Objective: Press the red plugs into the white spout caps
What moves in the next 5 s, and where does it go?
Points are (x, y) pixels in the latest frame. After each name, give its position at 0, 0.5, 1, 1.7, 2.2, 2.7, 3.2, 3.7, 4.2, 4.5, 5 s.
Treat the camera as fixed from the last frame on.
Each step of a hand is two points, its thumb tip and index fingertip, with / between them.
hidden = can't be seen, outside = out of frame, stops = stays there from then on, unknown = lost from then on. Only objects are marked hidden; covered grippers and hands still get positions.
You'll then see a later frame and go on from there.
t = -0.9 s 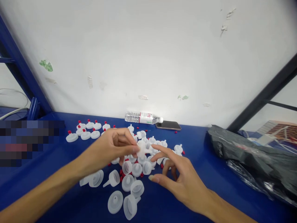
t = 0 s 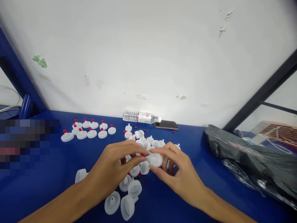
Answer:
white spout cap: (155, 160) (155, 165) (156, 168) (114, 137) (113, 134) stops
small red plug: (143, 155) hidden hidden (114, 131) (113, 130) stops
white spout cap: (145, 167) (145, 167) (145, 167) (145, 167) (145, 167) (145, 167) (146, 168) (151, 162) (152, 163) (152, 162) (152, 165)
small red plug: (106, 164) (106, 164) (106, 164) (106, 164) (106, 164) (106, 164) (106, 164) (106, 164) (116, 160) (123, 158) (136, 153)
left hand: (146, 156)/(152, 155) (149, 161)/(155, 162) (154, 166)/(156, 163) (115, 132)/(116, 132) (114, 129)/(113, 133) (114, 129)/(112, 130) (114, 129)/(114, 123) (109, 156)/(100, 159) (108, 161)/(104, 164) (106, 152)/(103, 155) (138, 153)/(139, 155)
right hand: (153, 166)/(148, 153) (150, 173)/(146, 156) (150, 176)/(146, 160) (162, 158)/(155, 152) (161, 160)/(154, 155) (153, 170)/(143, 163) (148, 176)/(149, 171) (153, 170)/(156, 169) (153, 170)/(148, 150) (153, 169)/(148, 159) (153, 172)/(151, 158)

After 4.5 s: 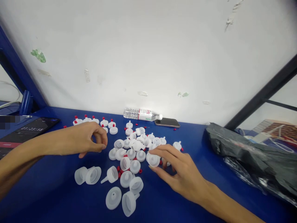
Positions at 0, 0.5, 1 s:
small red plug: (124, 154) (138, 150) (146, 159)
left hand: (107, 149)/(103, 152) (140, 149)/(140, 151) (151, 162)/(148, 161)
right hand: (154, 166)/(149, 155) (154, 168)/(152, 155) (152, 172)/(154, 156)

